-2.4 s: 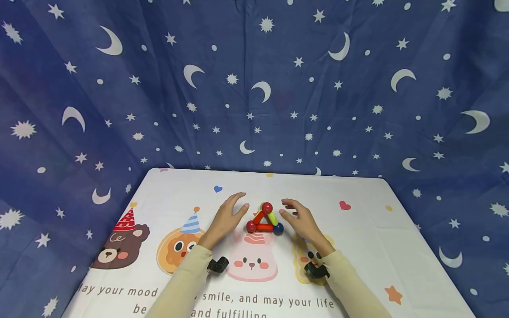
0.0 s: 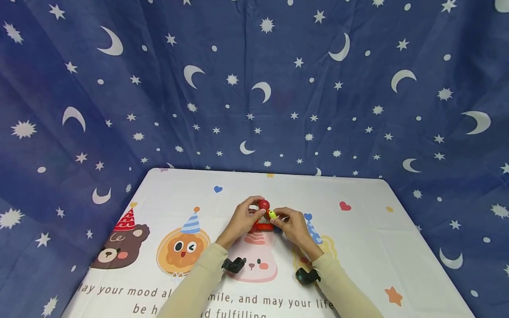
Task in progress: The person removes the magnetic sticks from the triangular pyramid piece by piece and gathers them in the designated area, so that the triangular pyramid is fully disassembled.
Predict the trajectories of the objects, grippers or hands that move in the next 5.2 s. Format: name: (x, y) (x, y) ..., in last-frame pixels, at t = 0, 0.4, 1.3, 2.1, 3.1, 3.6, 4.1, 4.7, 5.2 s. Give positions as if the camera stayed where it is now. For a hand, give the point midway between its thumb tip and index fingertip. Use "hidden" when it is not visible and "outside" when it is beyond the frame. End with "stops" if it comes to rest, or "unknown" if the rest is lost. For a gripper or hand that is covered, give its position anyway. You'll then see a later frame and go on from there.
red magnetic ball: (264, 205) (260, 202) (247, 202) (242, 207) (248, 212) stops
yellow-green magnetic stick: (273, 215) (277, 215) (288, 219) (295, 217) (305, 216) (308, 217) hidden hidden (308, 218)
magnetic stick and ball triangle: (265, 224) (265, 224) (263, 220) (267, 219) (276, 216) (280, 216) (276, 217) stops
left hand: (264, 205) (261, 201) (249, 201) (243, 206) (248, 212) (251, 214) stops
right hand: (271, 217) (276, 217) (287, 220) (296, 219) (306, 217) (310, 219) (297, 208) (280, 210) (271, 214)

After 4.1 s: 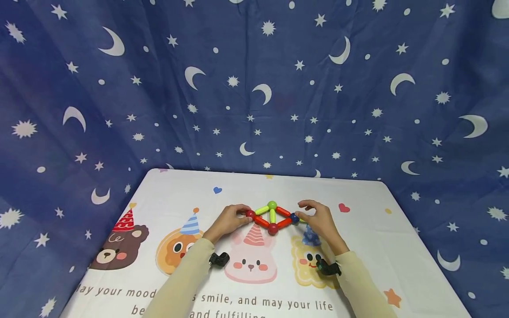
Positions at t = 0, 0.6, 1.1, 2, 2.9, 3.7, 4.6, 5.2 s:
right hand: (297, 209) (280, 212) (271, 216) (259, 219) (256, 222) (261, 208) stops

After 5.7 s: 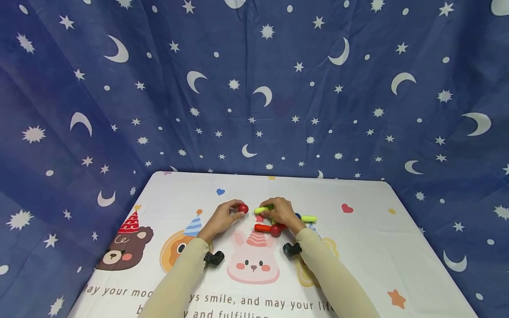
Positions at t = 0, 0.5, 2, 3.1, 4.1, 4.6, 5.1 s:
red magnetic ball: (243, 208) (230, 197) (222, 190) (226, 191) stops
left hand: (244, 209) (230, 197) (222, 190) (220, 190) (236, 194) (250, 199) (258, 203)
right hand: (260, 211) (260, 210) (260, 210) (260, 210) (263, 209) (268, 206) (270, 205)

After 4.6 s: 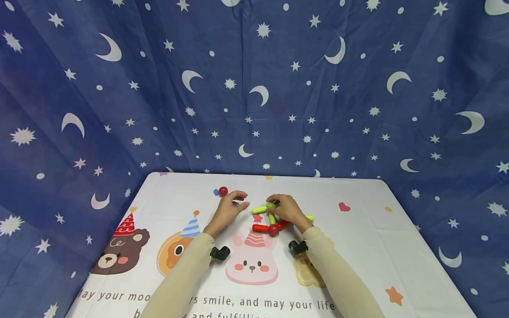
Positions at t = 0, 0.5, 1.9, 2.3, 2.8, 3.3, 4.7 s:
yellow-green magnetic stick: (259, 209) (260, 210) (257, 207) (254, 207) (244, 207) (233, 207) (217, 204)
left hand: (247, 199) (255, 203) (260, 209) (257, 208) (247, 208) (236, 208) (218, 204)

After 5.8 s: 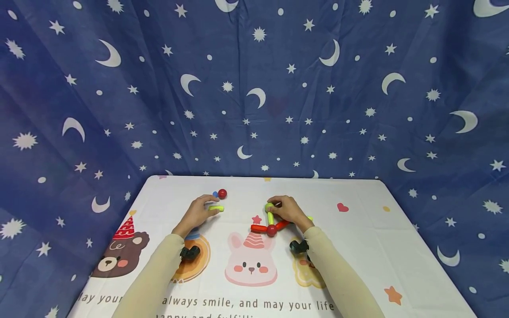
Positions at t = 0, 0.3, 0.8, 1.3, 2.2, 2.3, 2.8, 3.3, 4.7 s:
left hand: (219, 205) (224, 206) (235, 212) (243, 216) (253, 221) (254, 220) (256, 223) (259, 227) (261, 228)
right hand: (267, 206) (267, 206) (269, 208) (272, 214) (272, 227) stops

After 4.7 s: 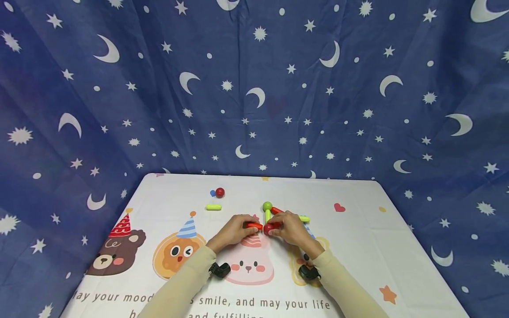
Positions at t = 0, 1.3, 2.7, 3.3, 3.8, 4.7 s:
red magnetic stick: (254, 226) (238, 223) (217, 216) (212, 212) stops
left hand: (258, 226) (242, 225) (220, 216) (215, 213) (214, 212) (216, 209)

